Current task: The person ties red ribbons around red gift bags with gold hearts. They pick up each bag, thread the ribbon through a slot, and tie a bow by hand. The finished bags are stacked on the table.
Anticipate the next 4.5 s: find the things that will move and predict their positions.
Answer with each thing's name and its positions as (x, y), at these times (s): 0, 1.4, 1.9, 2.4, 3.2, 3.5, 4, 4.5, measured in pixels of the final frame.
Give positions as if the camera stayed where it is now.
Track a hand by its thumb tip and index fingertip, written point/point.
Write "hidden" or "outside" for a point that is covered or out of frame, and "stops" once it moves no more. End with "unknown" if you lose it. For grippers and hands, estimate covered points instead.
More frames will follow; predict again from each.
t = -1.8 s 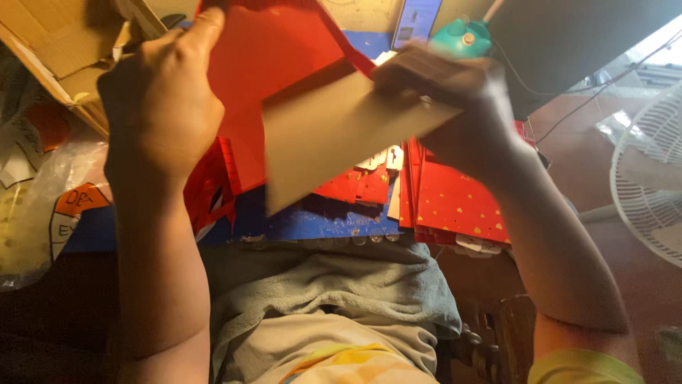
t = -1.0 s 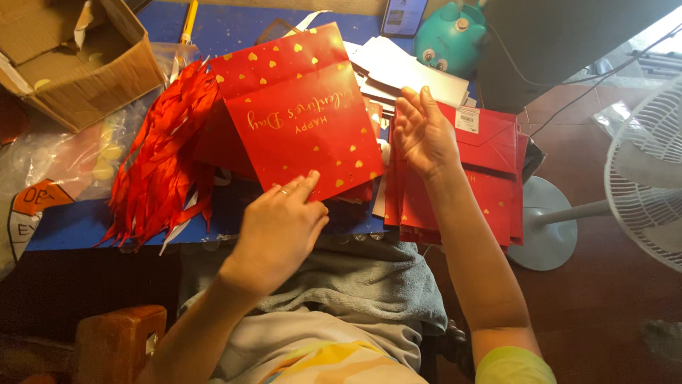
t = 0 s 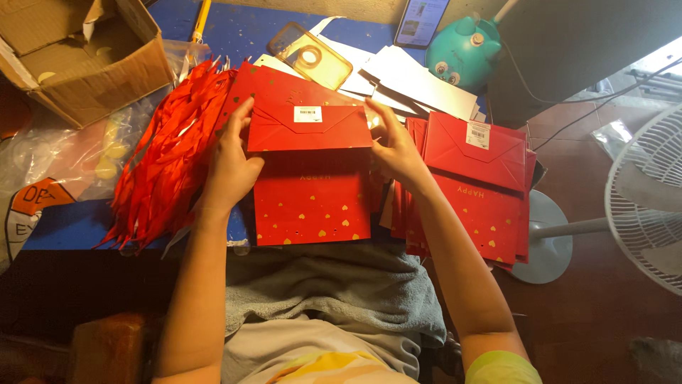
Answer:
red gift bag with gold hearts: (311, 171) (478, 176) stops
red gift bag with gold hearts and white hang tag: hidden (285, 140) (285, 140) (285, 140) (272, 149) stops
red ribbon handle: hidden (323, 148) (323, 148) (323, 148) (339, 166) (340, 162) stops
right hand: (375, 146)/(370, 102) (342, 174)/(342, 144) (337, 189)/(337, 159) (340, 192)/(349, 156) (388, 190)/(408, 160) (368, 180)/(368, 161) (346, 167)/(348, 149) (348, 165)/(347, 151)

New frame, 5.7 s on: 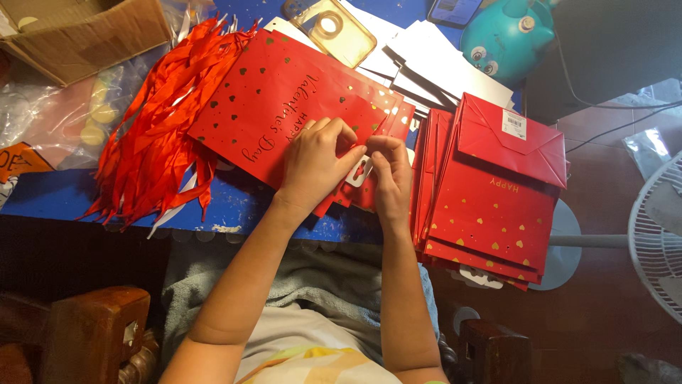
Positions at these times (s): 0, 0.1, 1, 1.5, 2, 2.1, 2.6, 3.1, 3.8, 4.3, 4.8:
red ribbon handle: (357, 143) (357, 144) (332, 164) (332, 166) (314, 149) (309, 148) (336, 148) (329, 146) (288, 149) (303, 150) (314, 149)
left hand: (363, 149)/(347, 142) (358, 147)/(346, 143) (343, 141)/(340, 143) (341, 137)/(339, 138) (310, 131)/(310, 134) (307, 130)/(308, 131) (329, 139)/(339, 124) (331, 138)/(332, 134) (296, 124)/(305, 125) (296, 124)/(311, 113) (327, 135)/(322, 134)
right hand: (376, 153)/(374, 139) (378, 152)/(371, 139) (353, 160)/(357, 146) (357, 156)/(358, 141) (340, 153)/(345, 128) (338, 154)/(339, 135) (337, 161)/(337, 141) (335, 154)/(334, 144) (334, 150)/(334, 143) (339, 155)/(342, 154) (342, 146)/(343, 148)

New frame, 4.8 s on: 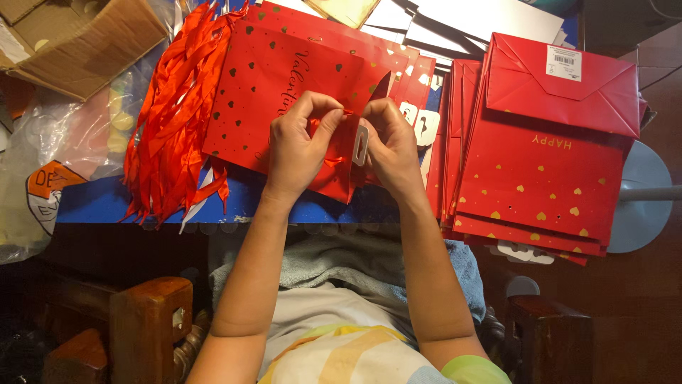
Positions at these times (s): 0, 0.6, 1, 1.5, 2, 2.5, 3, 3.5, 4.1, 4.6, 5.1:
red gift bag with gold hearts and white hang tag: (295, 109) (294, 107) (292, 108) (294, 105) (292, 106) (294, 107) (279, 122) (281, 125) stops
red ribbon handle: (332, 126) (335, 119) (340, 122) (342, 124) (342, 127) (298, 93) (310, 104) (322, 111) (318, 115) (312, 117) (312, 116)
left hand: (340, 110)/(335, 109) (351, 109)/(342, 95) (339, 106)/(335, 108) (344, 105)/(337, 103) (345, 109)/(342, 109) (181, 106)/(163, 98) (370, 177)/(349, 159) (335, 169)/(330, 161) (340, 170)/(340, 166) stops
right hand: (359, 119)/(361, 121) (360, 126)/(359, 114) (364, 119)/(358, 113) (365, 114)/(363, 114) (365, 113)/(365, 112) (378, 119)/(374, 106) (381, 136)/(380, 118) (362, 168)/(359, 160) (350, 169)/(356, 163) (358, 167)/(359, 165) (358, 169)/(360, 167)

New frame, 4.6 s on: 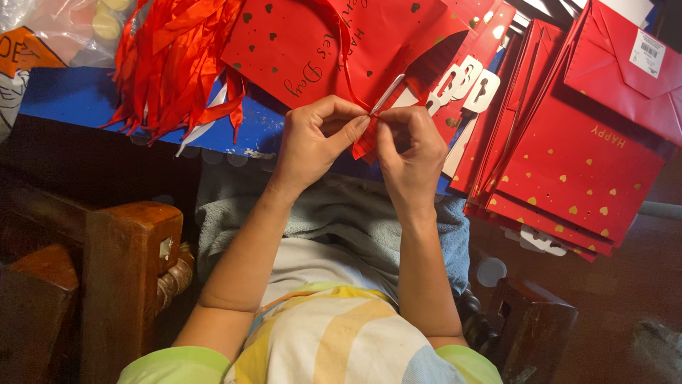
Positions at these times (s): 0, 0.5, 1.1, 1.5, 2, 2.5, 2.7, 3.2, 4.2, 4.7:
red gift bag with gold hearts and white hang tag: (332, 53) (333, 53) (336, 43) (334, 34) (335, 36) (335, 36) (335, 36) (335, 36) (336, 38) (357, 43)
red ribbon handle: (344, 51) (345, 50) (348, 34) (356, 13) (358, 17) (341, 29) (346, 83) outside hidden hidden
left hand: (365, 121)/(365, 115) (368, 125)/(368, 118) (373, 117)/(357, 103) (386, 111)/(368, 92) (377, 101)/(371, 89) (364, 90)/(369, 74) (258, 68)/(260, 54) (177, 85)/(166, 52) (348, 122)/(363, 105) (379, 99)/(390, 79)
right hand: (383, 121)/(386, 119) (382, 123)/(386, 121) (391, 124)/(399, 120) (395, 127)/(402, 118) (400, 119)/(413, 103) (383, 128)/(387, 121) (412, 92)/(414, 86) outside (422, 126)/(417, 83) (430, 107)/(427, 97)

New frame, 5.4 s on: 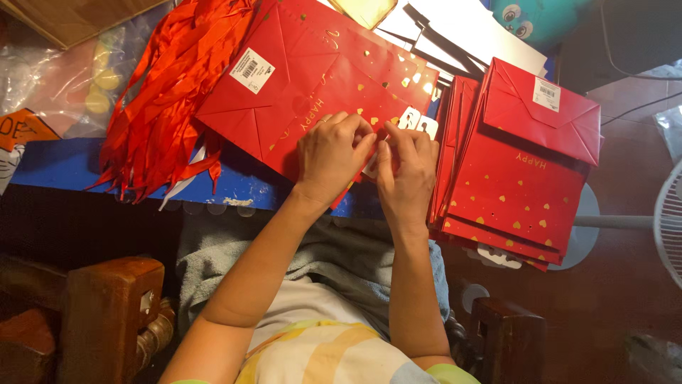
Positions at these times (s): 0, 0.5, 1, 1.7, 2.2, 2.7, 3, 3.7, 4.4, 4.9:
red ribbon handle: hidden hidden (361, 157) (355, 159) (339, 142) (330, 137) (346, 130) (337, 133) (342, 140) (336, 141)
left hand: (374, 137)/(363, 135) (370, 135)/(364, 138) (378, 133)/(365, 123) (366, 135)/(365, 136) (339, 121)/(343, 126) (327, 116)/(329, 117) (343, 123)/(342, 122) (338, 124)/(337, 118) (357, 142)/(353, 124) (337, 126)/(336, 127)
right hand: (383, 145)/(388, 125) (378, 142)/(385, 124) (382, 142)/(398, 128) (381, 143)/(383, 133) (370, 146)/(373, 121) (353, 137)/(357, 128) (362, 132)/(365, 135) (368, 129)/(362, 132) (361, 136)/(359, 126) (365, 135)/(360, 128)

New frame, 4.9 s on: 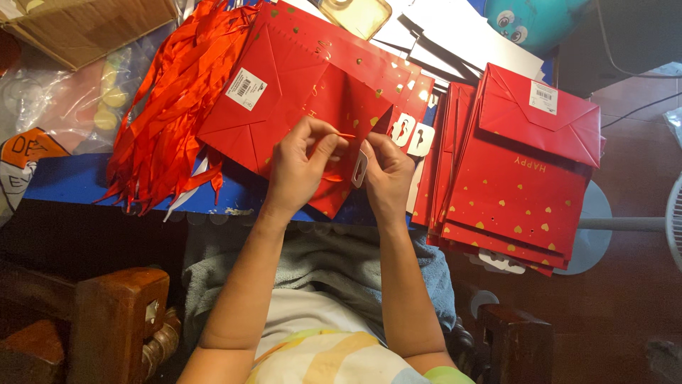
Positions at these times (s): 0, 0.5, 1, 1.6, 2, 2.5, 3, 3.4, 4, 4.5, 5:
red gift bag with gold hearts and white hang tag: (295, 123) (297, 122) (297, 123) (297, 144) (302, 144) stops
red ribbon handle: (336, 149) (336, 178) (335, 178) (341, 182) (347, 152) (340, 149) (358, 145) (346, 157) (356, 172) (352, 187) (356, 194)
left hand: (336, 135)/(335, 136) (353, 139)/(351, 130) (346, 137)/(345, 135) (348, 135)/(346, 136) (340, 132)/(341, 134) (339, 135)/(337, 135) (356, 140)/(352, 135) (346, 139)/(344, 135) (369, 135)/(366, 125) (364, 129)/(358, 112) (366, 132)/(365, 123)
right hand: (364, 142)/(360, 136) (366, 143)/(359, 137) (366, 143)/(363, 143) (362, 140)/(363, 145) (362, 154)/(359, 148) (399, 134)/(391, 125) (378, 145)/(385, 137) stops

